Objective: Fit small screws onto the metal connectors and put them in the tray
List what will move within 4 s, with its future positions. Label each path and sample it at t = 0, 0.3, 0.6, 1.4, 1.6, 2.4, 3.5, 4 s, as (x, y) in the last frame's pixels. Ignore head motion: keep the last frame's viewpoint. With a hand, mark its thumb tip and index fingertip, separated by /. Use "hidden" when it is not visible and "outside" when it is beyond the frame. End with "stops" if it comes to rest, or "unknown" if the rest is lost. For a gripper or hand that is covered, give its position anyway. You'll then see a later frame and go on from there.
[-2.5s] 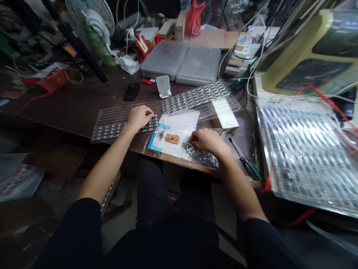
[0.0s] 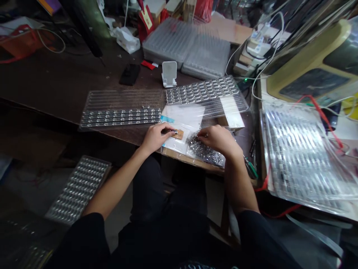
small silver metal connector: (176, 132) (176, 132) (176, 132) (170, 128) (170, 126) (169, 128) (182, 131) (182, 129)
small silver screw: hidden hidden (197, 138) (174, 131) (177, 130) (174, 133) (194, 125) (194, 131)
left hand: (174, 131)/(173, 130) (174, 133)/(174, 132) (175, 133)/(174, 133) (167, 127)/(168, 126) (167, 127)/(168, 126) (169, 129)/(168, 125) (181, 132)/(180, 130) (179, 128)/(179, 126)
right hand: (200, 136)/(196, 136) (201, 141)/(197, 140) (200, 137)/(195, 139) (178, 132)/(173, 132) (180, 131)/(176, 131) (177, 132)/(173, 133) (198, 127)/(192, 126) (199, 132)/(192, 132)

